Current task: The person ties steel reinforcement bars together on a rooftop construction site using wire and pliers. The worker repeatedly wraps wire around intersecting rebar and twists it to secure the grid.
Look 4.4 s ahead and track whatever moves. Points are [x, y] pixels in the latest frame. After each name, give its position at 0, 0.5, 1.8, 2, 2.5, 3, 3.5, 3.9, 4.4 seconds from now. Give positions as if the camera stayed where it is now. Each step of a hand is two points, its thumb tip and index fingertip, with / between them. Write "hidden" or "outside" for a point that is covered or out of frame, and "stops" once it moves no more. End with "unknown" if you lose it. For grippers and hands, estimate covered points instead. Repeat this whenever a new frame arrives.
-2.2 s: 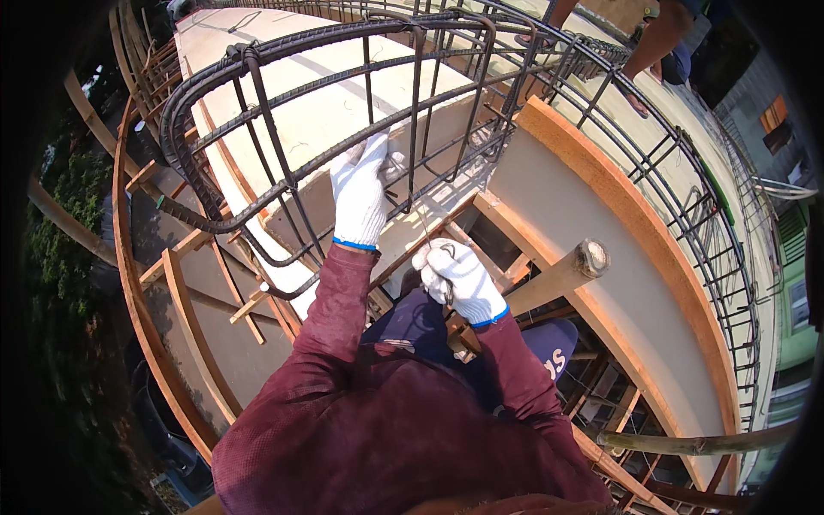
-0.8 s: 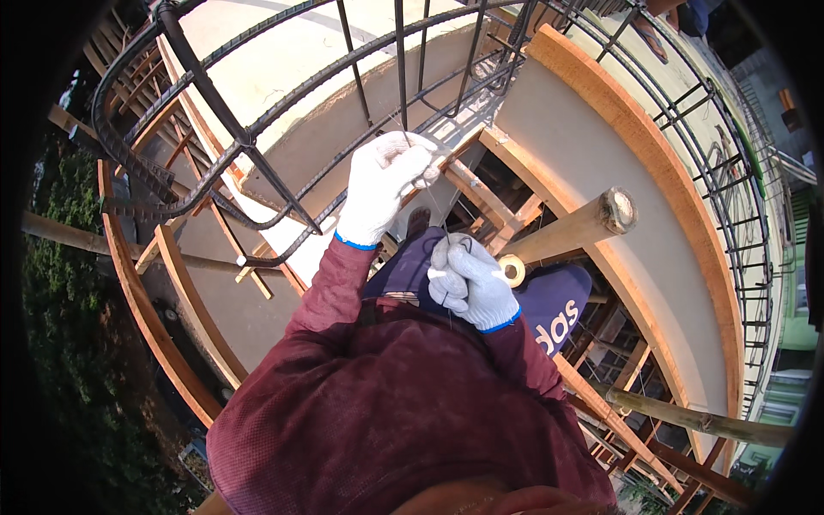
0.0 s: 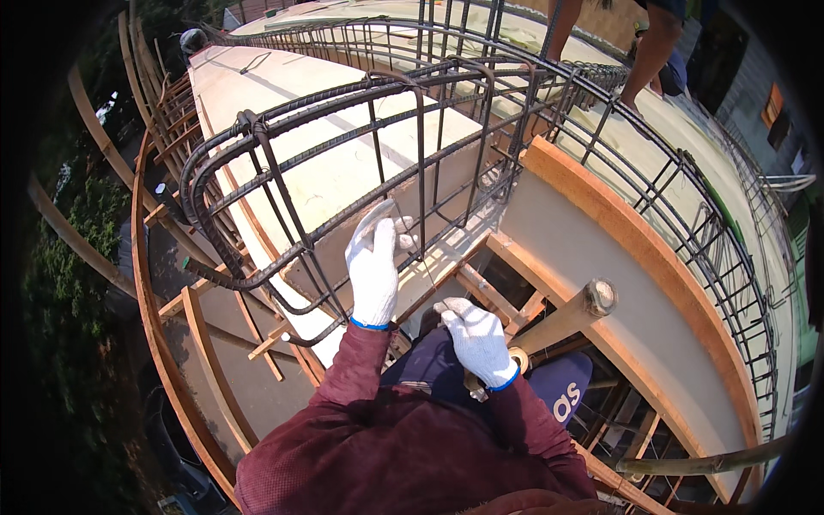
thin piece of tie wire: [420, 261] [416, 202] [419, 203] [420, 208] [430, 155] [432, 172] [416, 162] [428, 153] [431, 166]
left hand: [391, 223]/[392, 207] [414, 189]/[401, 168] [417, 183]/[407, 153] [420, 184]/[415, 153] [423, 181]/[418, 156] [420, 174]/[407, 165] [407, 173]/[411, 166] [417, 177]/[416, 161] [421, 190]/[420, 168]
right hand: [447, 317]/[441, 310] [439, 251]/[439, 237] [423, 226]/[422, 218] [433, 230]/[432, 218] [449, 151]/[451, 126] [437, 177]/[429, 177] [414, 144]/[403, 142] [465, 148]/[451, 135] [444, 176]/[434, 162]

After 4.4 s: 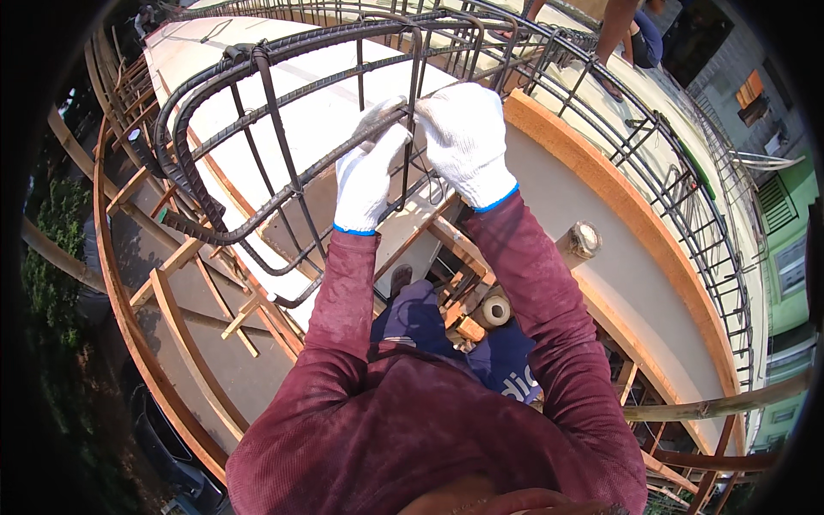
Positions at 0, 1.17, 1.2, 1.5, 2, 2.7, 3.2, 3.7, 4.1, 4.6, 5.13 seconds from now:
green-handled pincer pliers: [686, 154] [686, 154] [686, 154] [686, 154] [686, 154] [678, 149] [725, 193] [559, 134] [509, 115] [509, 115] [599, 139]
left hand: [402, 135]/[400, 115] [417, 127]/[400, 99] [417, 127]/[398, 98] [412, 127]/[388, 95] [399, 125]/[382, 99] [397, 124]/[384, 101] [406, 123]/[415, 125] [414, 123]/[418, 112] [415, 124]/[415, 101] [419, 126]/[418, 101] [402, 124]/[413, 132]
right hand: [425, 121]/[416, 107] [454, 90]/[430, 80] [454, 95]/[431, 83] [438, 104]/[422, 94] [449, 125]/[421, 94] [682, 166]/[692, 160] [718, 196]/[704, 185] [615, 173]/[586, 109] [572, 132]/[526, 76] [572, 133]/[532, 80] [591, 200]/[593, 166]

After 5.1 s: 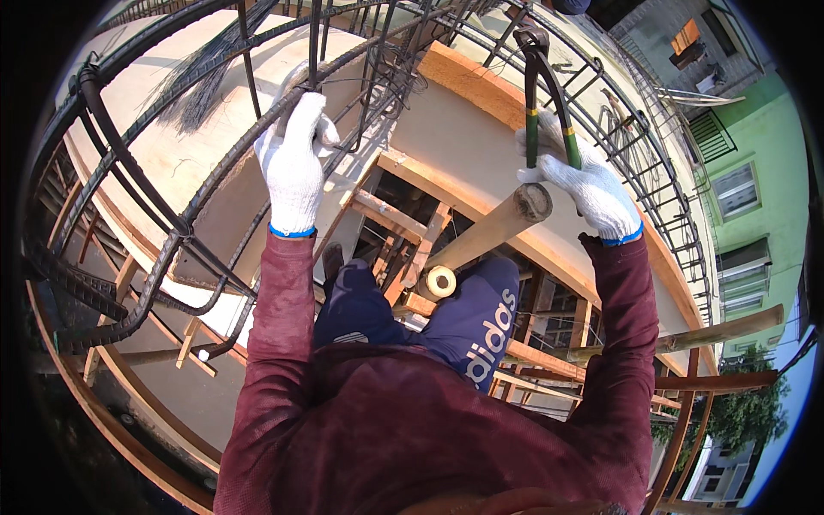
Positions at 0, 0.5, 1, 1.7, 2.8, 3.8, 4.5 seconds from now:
green-handled pincer pliers: [545, 93] [613, 171] [604, 206] [438, 286] [451, 79] [424, 89] [423, 141]
left hand: [309, 100]/[323, 108] [300, 101]/[314, 118] [296, 136]/[274, 111] [419, 264]/[422, 256] [417, 233]/[407, 229] [419, 94]/[440, 88] [406, 95]/[436, 108]
right hand: [541, 162]/[537, 121] [646, 195]/[639, 161] [580, 272]/[567, 216] [439, 332]/[431, 294] [541, 107]/[510, 44] [499, 100]/[477, 71] [455, 203]/[446, 157]

